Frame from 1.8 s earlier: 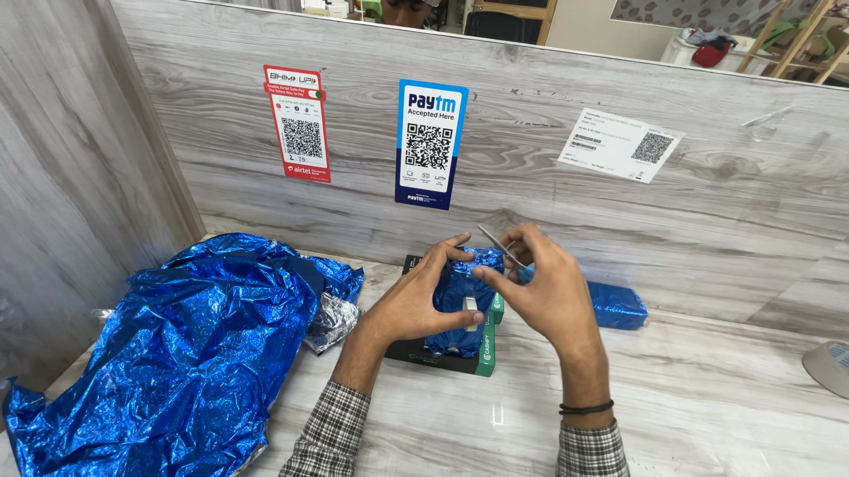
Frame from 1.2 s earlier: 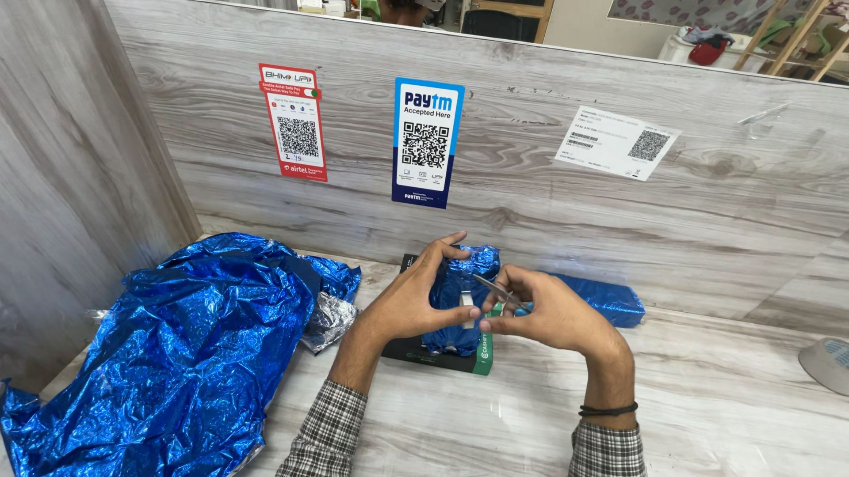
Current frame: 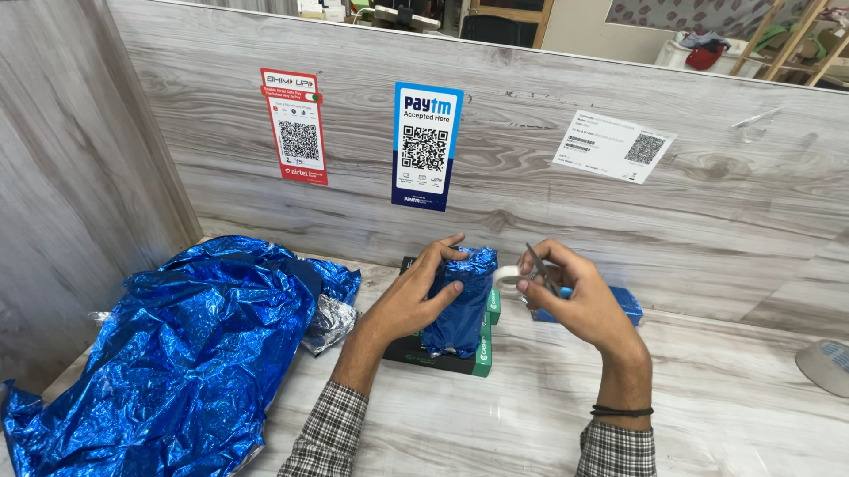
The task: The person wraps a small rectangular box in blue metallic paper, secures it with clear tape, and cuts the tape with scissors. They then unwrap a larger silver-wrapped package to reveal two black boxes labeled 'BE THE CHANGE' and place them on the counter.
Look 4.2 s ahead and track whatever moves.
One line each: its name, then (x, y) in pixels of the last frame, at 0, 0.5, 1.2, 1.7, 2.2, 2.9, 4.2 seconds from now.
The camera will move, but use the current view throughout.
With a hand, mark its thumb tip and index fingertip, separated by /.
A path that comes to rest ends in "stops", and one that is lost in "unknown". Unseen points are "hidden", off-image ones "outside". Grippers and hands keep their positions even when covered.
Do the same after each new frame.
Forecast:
box wrapped in blue foil: (462, 303) (468, 309) (474, 314) (477, 313) (475, 314) (480, 314) (483, 315)
blue-handled scissors: (550, 281) (574, 266) (568, 267) (550, 264) (536, 267) stops
small clear tape roll: (509, 280) (530, 255) (523, 260) (508, 262) (498, 260) (500, 261) (503, 268)
left hand: (461, 286)/(462, 256) (458, 292)/(473, 266) (478, 274)/(480, 271) (484, 274)/(476, 272) (486, 275)/(486, 272) (482, 267)/(483, 266) (483, 275)/(479, 259)
right hand: (517, 288)/(522, 277) (542, 265)/(545, 257) (538, 271)/(537, 260) (528, 266)/(521, 260) (515, 267)/(504, 248) (517, 267)/(505, 246) (514, 272)/(512, 249)

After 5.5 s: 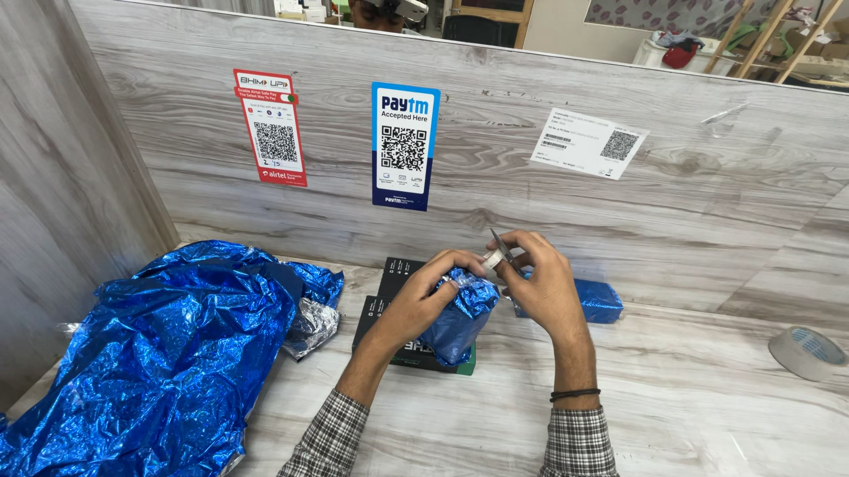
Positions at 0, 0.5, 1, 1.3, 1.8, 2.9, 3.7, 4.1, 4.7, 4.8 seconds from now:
blue-handled scissors: (509, 258) (511, 260) (526, 283) (518, 288) (508, 254) (529, 271) (510, 303) (512, 299) (509, 307) (511, 306)
small clear tape roll: (494, 260) (489, 256) (488, 268) (484, 267) (487, 251) (479, 244) stops
left hand: (458, 287)/(481, 274) (451, 290)/(481, 268) (448, 288)/(478, 258) (446, 287)/(471, 260) (449, 290)/(464, 267) (450, 291)/(480, 260) (450, 295)/(477, 251) stops
right hand: (495, 263)/(494, 246) (494, 266)/(493, 247) (507, 260)/(506, 244) (492, 292)/(496, 262) (491, 254)/(491, 235) (513, 266)/(511, 236) (502, 306)/(486, 269) (509, 311)/(494, 280) (532, 312)/(499, 294) (531, 311)/(498, 292)

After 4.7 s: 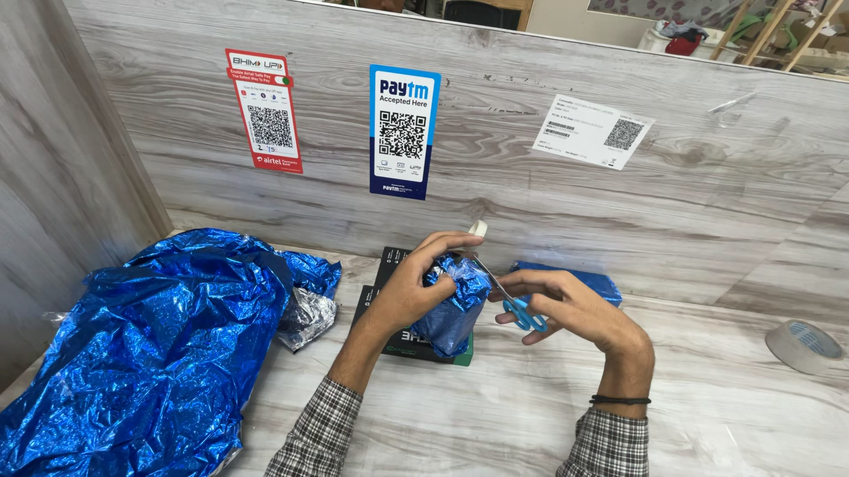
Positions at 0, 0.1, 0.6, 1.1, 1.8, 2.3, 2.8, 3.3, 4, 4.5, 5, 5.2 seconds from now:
blue-handled scissors: (509, 299) (511, 299) (510, 296) (509, 303) (509, 291) (506, 289) (507, 290) (518, 312) (501, 359) stops
right hand: (533, 305)/(498, 287) (532, 304)/(498, 285) (533, 302)/(496, 283) (516, 330)/(491, 292) (512, 301)/(492, 294) (511, 302)/(491, 283) (514, 306)/(493, 283) (518, 317)/(521, 317) (510, 350)/(499, 343) (470, 260)/(473, 263) (469, 260)/(468, 272) (469, 262)/(473, 258)

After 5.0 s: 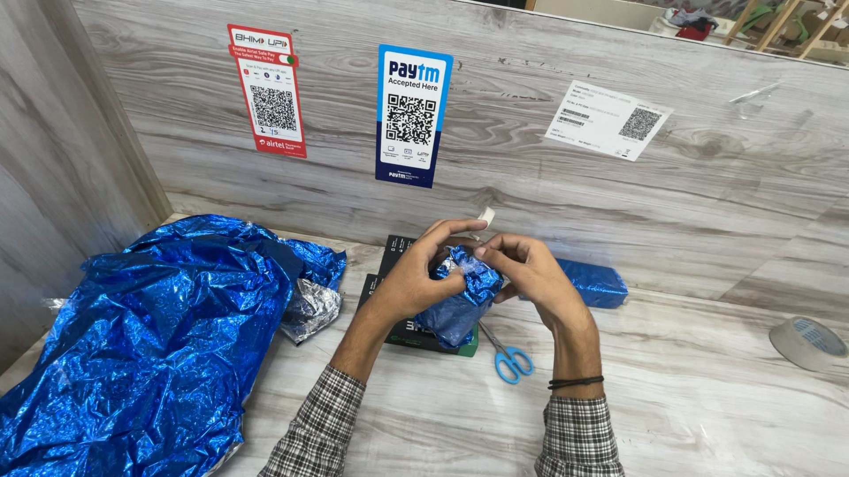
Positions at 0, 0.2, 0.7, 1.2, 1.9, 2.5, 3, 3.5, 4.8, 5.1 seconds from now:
box wrapped in blue foil: (463, 299) (463, 299) (462, 291) (503, 256) (476, 273) (522, 272) (601, 267) (567, 260) stops
small clear tape roll: (486, 219) (481, 215) (469, 208) (405, 208) (425, 231) (433, 229) (434, 251) (434, 251) (400, 298) (401, 293)
left hand: (461, 281)/(482, 223) (460, 283)/(480, 220) (472, 260)/(473, 213) (407, 217)/(397, 201) (433, 234)/(429, 219) (446, 247)/(437, 220) (444, 268)/(438, 238) (441, 269)/(437, 238) (402, 322)/(403, 287) (392, 327)/(406, 289)
right hand: (478, 251)/(476, 263) (478, 254)/(482, 249) (462, 303)/(483, 251) (540, 280)/(547, 226) (546, 286)/(528, 237) (566, 261)/(578, 240) (645, 273)/(641, 283) (601, 260)/(629, 241) (416, 314)/(420, 300) (403, 305)/(412, 298)

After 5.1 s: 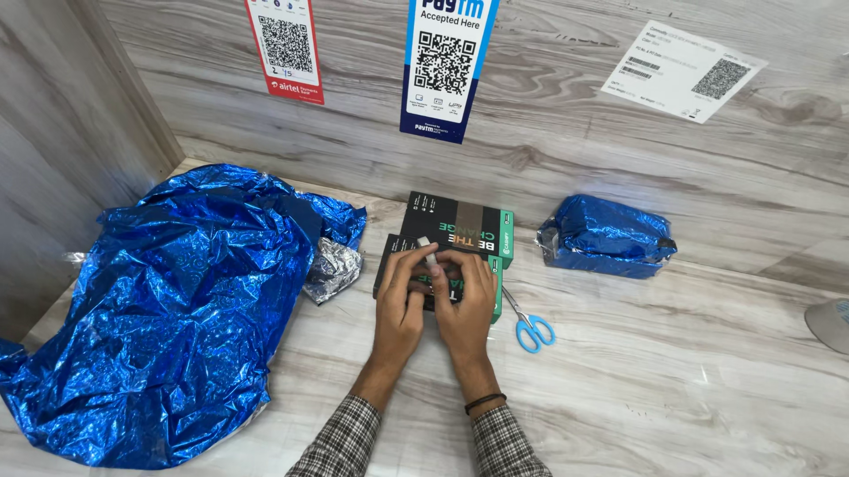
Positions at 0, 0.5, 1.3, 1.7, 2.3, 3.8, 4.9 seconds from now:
small clear tape roll: (428, 253) (429, 256) (412, 223) (410, 228) (425, 230) (433, 240) (428, 241)
left hand: (417, 288)/(435, 249) (421, 277)/(414, 242) (407, 230)/(401, 212) (405, 233)/(404, 214) (418, 236)/(417, 215) (426, 239)/(424, 229) (431, 242)/(429, 227)
right hand: (430, 266)/(440, 259) (427, 270)/(437, 260) (443, 233)/(449, 219) (426, 243)/(430, 227) (442, 240)/(445, 236) (436, 255)/(431, 248) (449, 264)/(430, 248)

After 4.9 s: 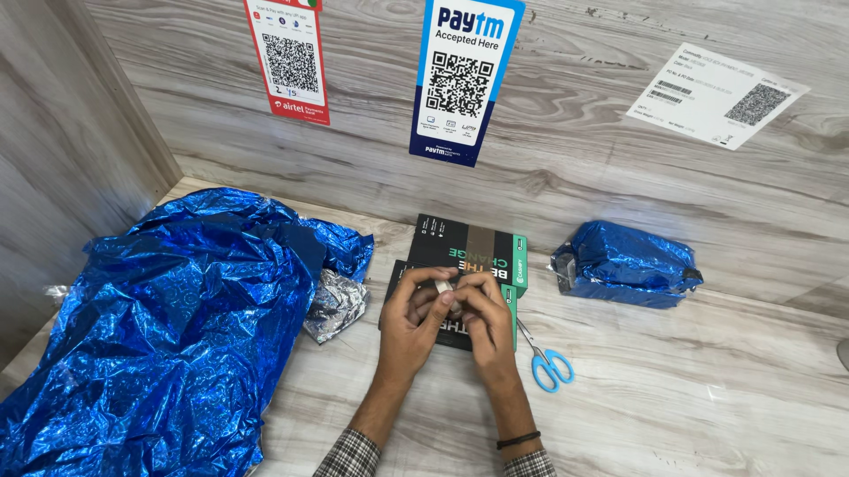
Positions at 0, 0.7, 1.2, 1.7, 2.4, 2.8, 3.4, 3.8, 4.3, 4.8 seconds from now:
small clear tape roll: (444, 291) (419, 288) (424, 284) (432, 291) (510, 324) (581, 369) (651, 371) (639, 375) (624, 380) (624, 380)
left hand: (449, 295)/(446, 276) (435, 283)/(425, 270) (417, 274)/(420, 262) (429, 280)/(431, 267) (502, 323)/(502, 297) (565, 383)/(557, 347) (559, 385)/(557, 355) (557, 383)/(560, 353) (460, 314)/(465, 297) (341, 296)/(338, 286)
right hand: (468, 317)/(447, 300) (441, 304)/(445, 295) (450, 302)/(476, 283) (452, 298)/(455, 288) (558, 323)/(563, 322) (617, 352)/(618, 350) (643, 355)/(672, 340) (613, 347)/(625, 328) (534, 331)/(539, 318) (384, 333)/(383, 324)

